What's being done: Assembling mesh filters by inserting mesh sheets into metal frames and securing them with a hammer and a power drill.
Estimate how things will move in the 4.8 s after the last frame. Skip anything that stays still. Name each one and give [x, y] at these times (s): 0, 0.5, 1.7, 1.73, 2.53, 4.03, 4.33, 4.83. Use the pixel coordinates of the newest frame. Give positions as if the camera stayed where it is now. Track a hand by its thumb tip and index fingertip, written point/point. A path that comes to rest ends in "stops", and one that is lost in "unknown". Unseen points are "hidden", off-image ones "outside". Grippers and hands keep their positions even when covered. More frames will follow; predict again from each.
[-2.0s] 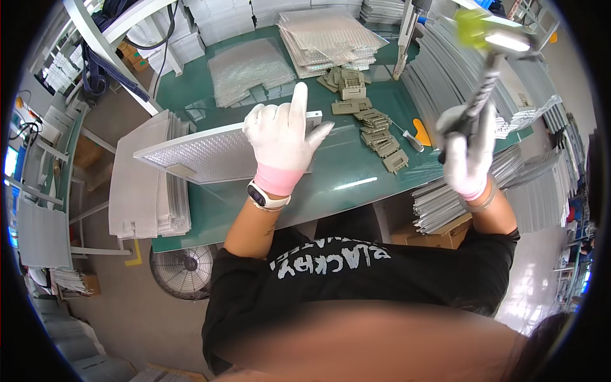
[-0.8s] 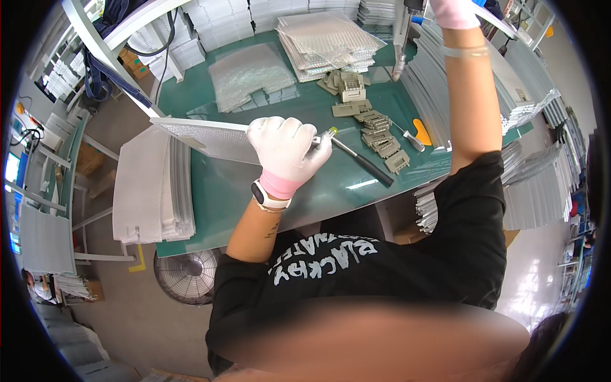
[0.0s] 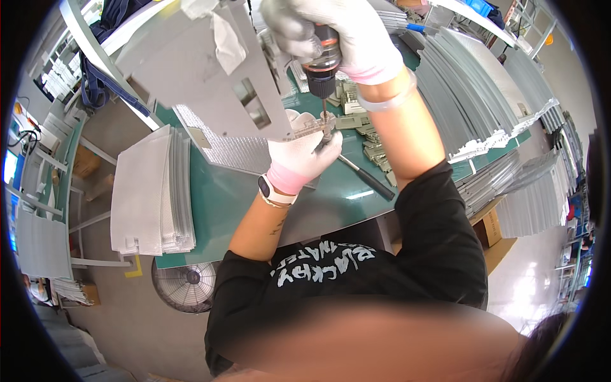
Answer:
framed mesh filter: [234, 150] hidden [273, 198] [274, 203] [328, 241] [342, 246] [327, 242] [318, 230]
orange power drill with grey screw feeder: [286, 53] [288, 53] [373, 62] [363, 65] [327, 155] [321, 175] [356, 99] [469, 43]
left hand: [333, 137]/[326, 133] [332, 138]/[324, 136] [275, 275]/[280, 265] [278, 265]/[281, 253] [318, 235]/[308, 228] [334, 242]/[330, 225] [323, 236]/[313, 226] [310, 207]/[299, 195]
right hand: outside/[295, 8] [300, 12]/[239, 9] outside [439, 0]/[414, 5] [366, 90]/[348, 114] [351, 175]/[301, 148] [409, 43]/[383, 29] [480, 11]/outside

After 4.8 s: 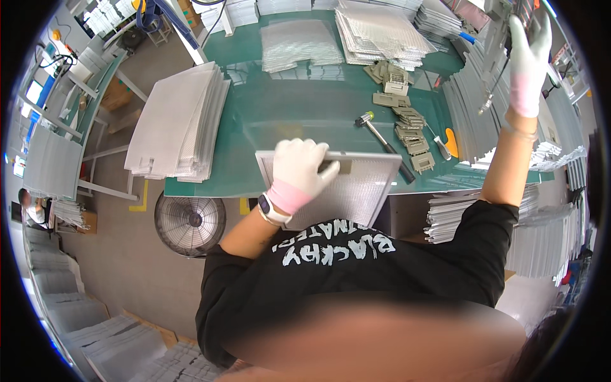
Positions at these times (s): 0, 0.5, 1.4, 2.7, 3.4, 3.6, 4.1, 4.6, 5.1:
small hammer with yellow tip and black handle: [385, 145] [383, 137] [280, 131] [385, 125] stops
framed mesh filter: [332, 189] [310, 170] [313, 172] [564, 112] [528, 91] stops
fine notched mesh sheet: [164, 122] [164, 122] [164, 122] [170, 116] [130, 98] [170, 77] [315, 142] [314, 134] [310, 131]
thin see-through notched mesh sheet: [301, 44] [301, 44] [301, 44] [301, 44] [301, 44] [301, 44] [301, 44] [301, 35] outside
left hand: [331, 162]/[323, 147] [246, 135]/[241, 124] [264, 242]/[268, 229] [178, 155]/[155, 150] [95, 144]/[100, 140] [170, 171]/[158, 140] [317, 122]/[310, 113] [286, 57]/[266, 50] [243, 23]/[245, 19]
right hand: [516, 14]/[533, 7] [394, 156]/[394, 136] [300, 145]/[285, 128] [566, 159]/[566, 153] [549, 135]/[547, 130] [551, 148]/[556, 140] [340, 158]/[334, 138] [337, 154]/[331, 132] [335, 149]/[331, 129]

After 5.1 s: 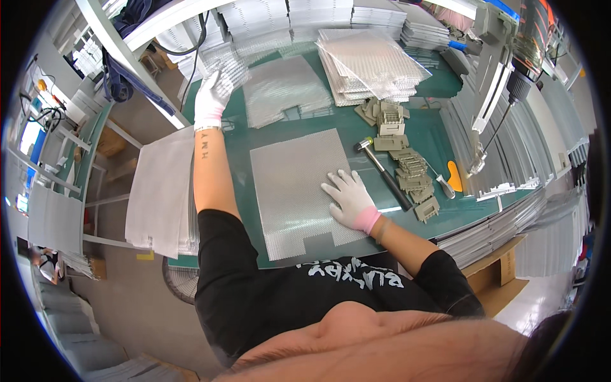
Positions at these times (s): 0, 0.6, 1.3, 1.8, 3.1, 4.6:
thin see-through notched mesh sheet: [243, 43] [297, 184] [302, 191] [305, 190] [303, 177] hidden
shiny corrugated mesh sheet: [370, 61] [370, 61] [370, 61] [370, 61] [273, 131] [303, 182]
left hand: [219, 73]/[220, 68] [270, 231]/[245, 211] [275, 229]/[250, 210] [276, 228]/[251, 207] [290, 212]/[284, 188] [284, 218]/[261, 197]
right hand: [334, 205]/[327, 184] [357, 216]/[370, 175] [356, 220]/[359, 193] [355, 222]/[358, 196] [313, 232]/[339, 180] [349, 202]/[356, 177]

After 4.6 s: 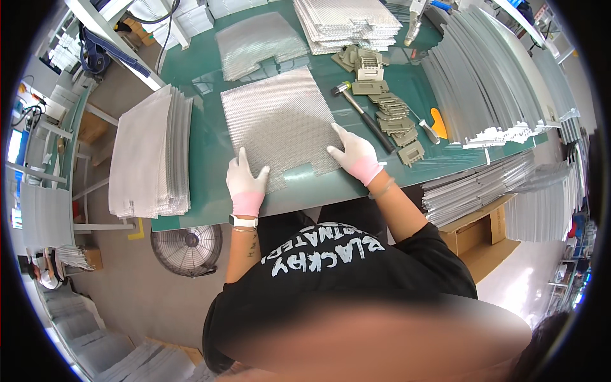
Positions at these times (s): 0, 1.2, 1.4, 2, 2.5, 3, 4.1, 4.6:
shiny corrugated mesh sheet: [282, 129] [289, 154] [291, 153] [290, 159] [288, 159] [285, 161] [308, 150] [299, 136]
olive-grey plastic latch: hidden [336, 106] [310, 231] [312, 221] [310, 222] [313, 219] [328, 199] [303, 175]
left hand: [265, 168]/[241, 148] [299, 234]/[307, 233] [288, 214]/[298, 213] [288, 217]/[298, 218] [302, 217]/[311, 219] [307, 212]/[315, 201] [320, 181]/[331, 164] [339, 241]/[346, 233]
right hand: [330, 148]/[336, 122] [346, 117]/[346, 107] [321, 224]/[322, 217] [321, 211]/[319, 215] [330, 204]/[330, 213] [318, 215]/[310, 221] [327, 225]/[324, 214] [418, 198]/[414, 197]

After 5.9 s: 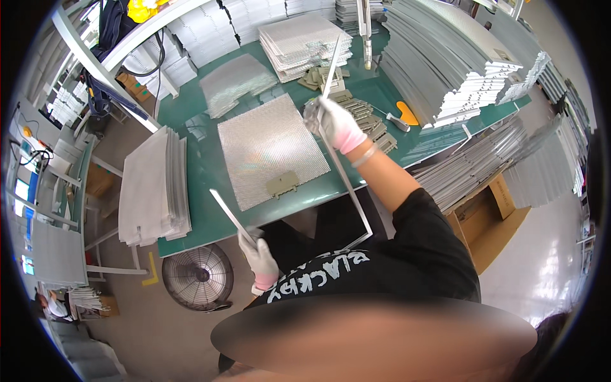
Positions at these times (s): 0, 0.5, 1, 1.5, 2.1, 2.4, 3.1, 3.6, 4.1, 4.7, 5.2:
shiny corrugated mesh sheet: [272, 151] [267, 171] [239, 140] [238, 141] [239, 141] [233, 150] [240, 144] [241, 116] [210, 82] [203, 55] [214, 64]
olive-grey plastic latch: [283, 183] [275, 211] [248, 169] [247, 170] [248, 170] [246, 174] [251, 167] [267, 165] [233, 150] [233, 125] [248, 147]
bent aluminium frame strip: [346, 181] [336, 180] [323, 188] [323, 189] [324, 189] [328, 186] [334, 187] [343, 186] [336, 155] [323, 141] [327, 137]
left hand: [259, 239]/[252, 230] [304, 194]/[317, 188] [275, 145]/[280, 142] [278, 145]/[283, 142] [278, 147]/[284, 144] [272, 145]/[279, 141] [208, 197]/[204, 188] [223, 197]/[195, 177] [173, 180]/[173, 169] [181, 156]/[171, 148] [204, 173]/[195, 162]
right hand: [322, 99]/[314, 108] [326, 178]/[327, 154] [311, 171]/[303, 155] [310, 169]/[302, 156] [308, 170]/[301, 153] [303, 163]/[294, 146] [287, 139]/[291, 140] [321, 140]/[313, 136] [310, 103]/[317, 112] [310, 97]/[317, 100] [312, 122]/[306, 107]

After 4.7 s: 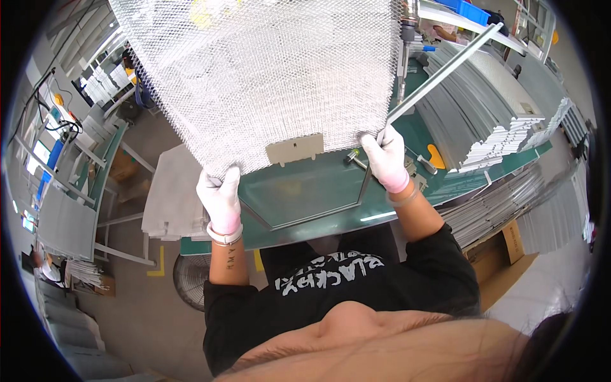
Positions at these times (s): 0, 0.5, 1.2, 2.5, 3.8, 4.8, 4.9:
shiny corrugated mesh sheet: [272, 76] [279, 86] [276, 111] [296, 145] [303, 175] stops
olive-grey plastic latch: [295, 149] [301, 170] [306, 181] [311, 203] [314, 215] stops
bent aluminium frame strip: [368, 177] [369, 173] [369, 179] [368, 185] [377, 165] stops
left hand: [234, 165]/[226, 155] [250, 184]/[243, 172] [231, 182]/[223, 169] [223, 176]/[219, 169] [244, 211]/[233, 193] [217, 174]/[212, 172] [219, 176]/[212, 171]
right hand: [361, 134]/[366, 138] [358, 157]/[354, 142] [368, 141]/[366, 129] [361, 132]/[372, 138] [361, 165]/[361, 147] [365, 169]/[363, 155] [363, 170]/[361, 157]

